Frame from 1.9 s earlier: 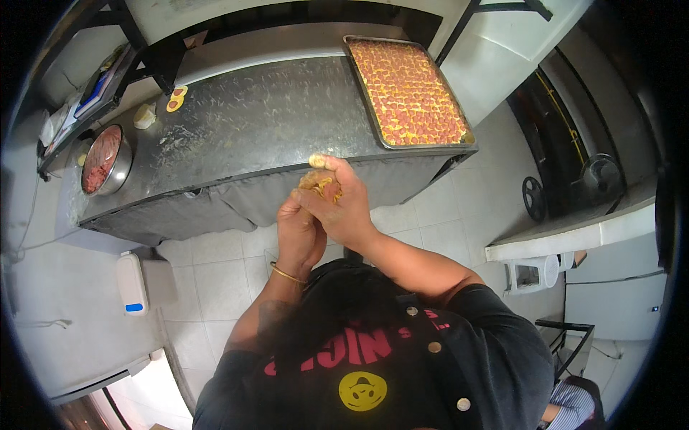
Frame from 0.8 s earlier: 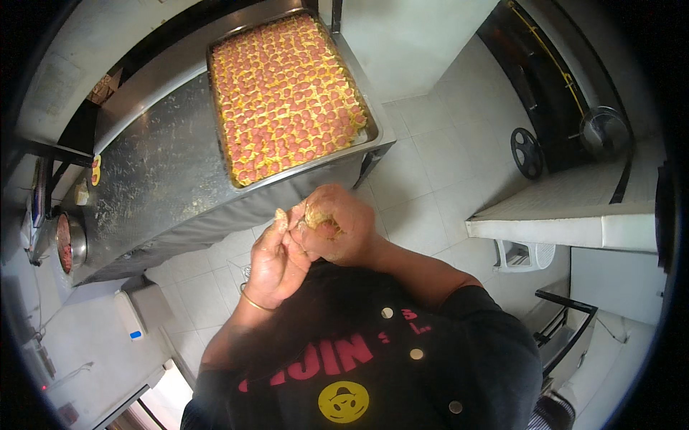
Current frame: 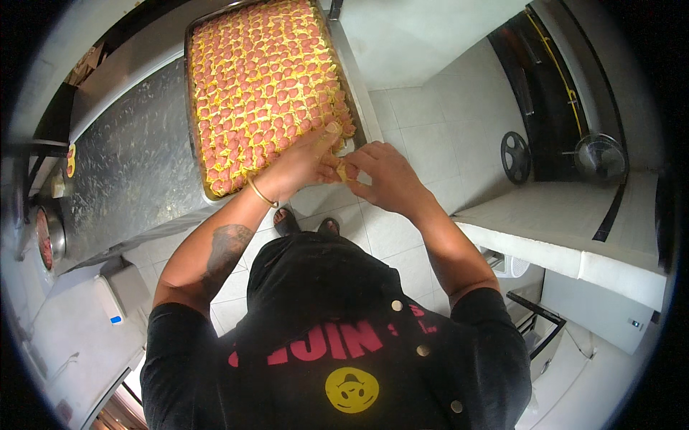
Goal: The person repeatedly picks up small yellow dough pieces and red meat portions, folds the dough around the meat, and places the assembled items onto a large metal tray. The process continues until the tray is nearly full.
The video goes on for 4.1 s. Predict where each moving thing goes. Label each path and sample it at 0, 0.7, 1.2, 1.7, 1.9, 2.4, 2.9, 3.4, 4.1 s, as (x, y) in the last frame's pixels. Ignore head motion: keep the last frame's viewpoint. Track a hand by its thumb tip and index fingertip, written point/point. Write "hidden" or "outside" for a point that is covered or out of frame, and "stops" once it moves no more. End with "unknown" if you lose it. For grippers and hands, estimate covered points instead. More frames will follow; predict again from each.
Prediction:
yellow dough wrapper with meat: (347, 171) (350, 144) (351, 142) (348, 141) (348, 141) (348, 141) hidden hidden hidden
yellow dough wrapper with meat: (71, 167) (71, 167) (71, 167) (71, 167) (71, 167) (71, 167) (71, 167) (71, 167) (96, 217)
left hand: (332, 129)/(345, 136) (360, 171)/(349, 154) (360, 173)/(345, 147) (304, 182)/(290, 160) (238, 225)/(222, 215) (208, 243)/(192, 236) (126, 225)/(122, 219) (96, 215)/(99, 213) (97, 222)/(97, 211)
right hand: (353, 179)/(352, 168) (352, 144)/(358, 130) (355, 134)/(354, 98) (366, 164)/(376, 129) (346, 190)/(353, 160) (325, 188)/(341, 154) (297, 151)/(319, 146) (84, 160)/(85, 154) (105, 229)/(102, 223)

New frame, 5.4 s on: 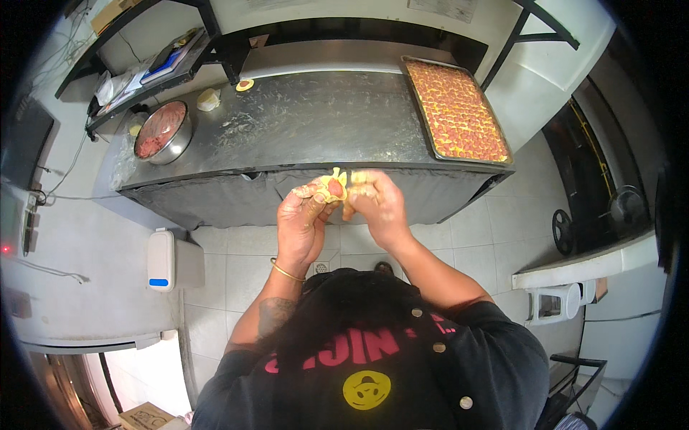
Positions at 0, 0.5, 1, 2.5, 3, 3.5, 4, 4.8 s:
yellow dough wrapper with meat: (334, 187) (334, 197) (382, 206) (511, 159) (510, 156) (501, 160) stops
left hand: (323, 193)/(324, 183) (320, 209)/(316, 198) (369, 208)/(376, 200) (491, 146)/(499, 160) (506, 173)/(502, 161) (501, 177)/(495, 161) (495, 163)/(495, 148) (497, 172)/(495, 156)
right hand: (352, 190)/(348, 184) (333, 219)/(347, 201) (358, 207)/(375, 185) (502, 172)/(505, 161) (506, 166)/(506, 161) (501, 169)/(502, 167) (496, 167)/(500, 168) (499, 181)/(495, 174)

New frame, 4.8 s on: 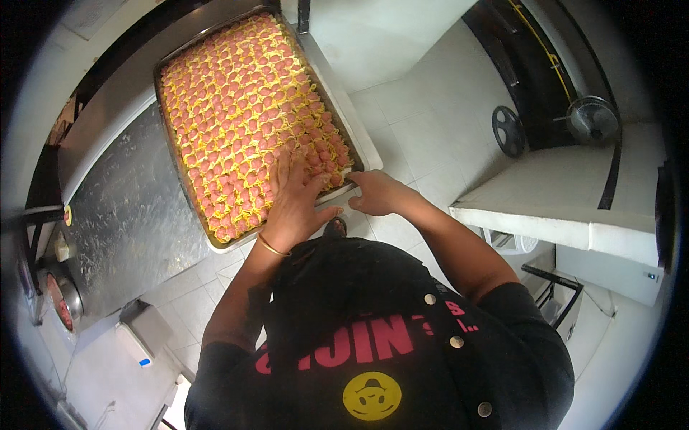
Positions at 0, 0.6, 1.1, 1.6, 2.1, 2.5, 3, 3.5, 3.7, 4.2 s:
yellow dough wrapper with meat: (68, 215) (68, 215) (68, 215) (68, 215) (95, 257) (106, 289) (112, 304) (107, 340) (110, 350) (114, 347)
left hand: (335, 210)/(329, 177) (252, 231)/(232, 212) (137, 280)/(145, 291) (115, 284)/(123, 288) (109, 259)/(106, 252) (107, 292)/(105, 280) (115, 311)/(112, 306) (111, 338)/(107, 333) (113, 347)/(109, 342) (116, 339)/(113, 334)
right hand: (354, 202)/(351, 181) (366, 206)/(358, 179) (263, 155)/(268, 141) (79, 206)/(80, 200) (107, 250)/(102, 244) (121, 275)/(119, 269) (122, 293)/(119, 290) (115, 329)/(112, 324) (116, 342)/(113, 336) (119, 351)/(102, 338)

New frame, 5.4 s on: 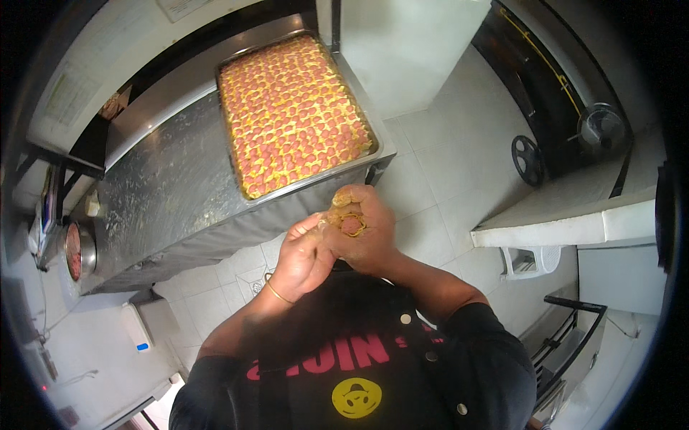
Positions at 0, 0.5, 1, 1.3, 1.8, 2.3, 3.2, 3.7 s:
yellow dough wrapper with meat: (351, 224) (359, 179) (378, 142) (366, 152) (371, 152) (370, 151) hidden hidden
left hand: (320, 222)/(339, 211) (323, 146)/(356, 160) (359, 180)/(352, 172) (373, 175)/(360, 162) (378, 172)/(366, 158) (378, 170)/(365, 160) (319, 176)/(317, 171) (298, 170)/(310, 163)
right hand: (323, 226)/(338, 196) (359, 198)/(356, 162) (381, 149)/(371, 137) (375, 156)/(365, 149) (385, 166)/(364, 142) (393, 144)/(380, 131) (351, 94)/(347, 85) (261, 45)/(269, 53)

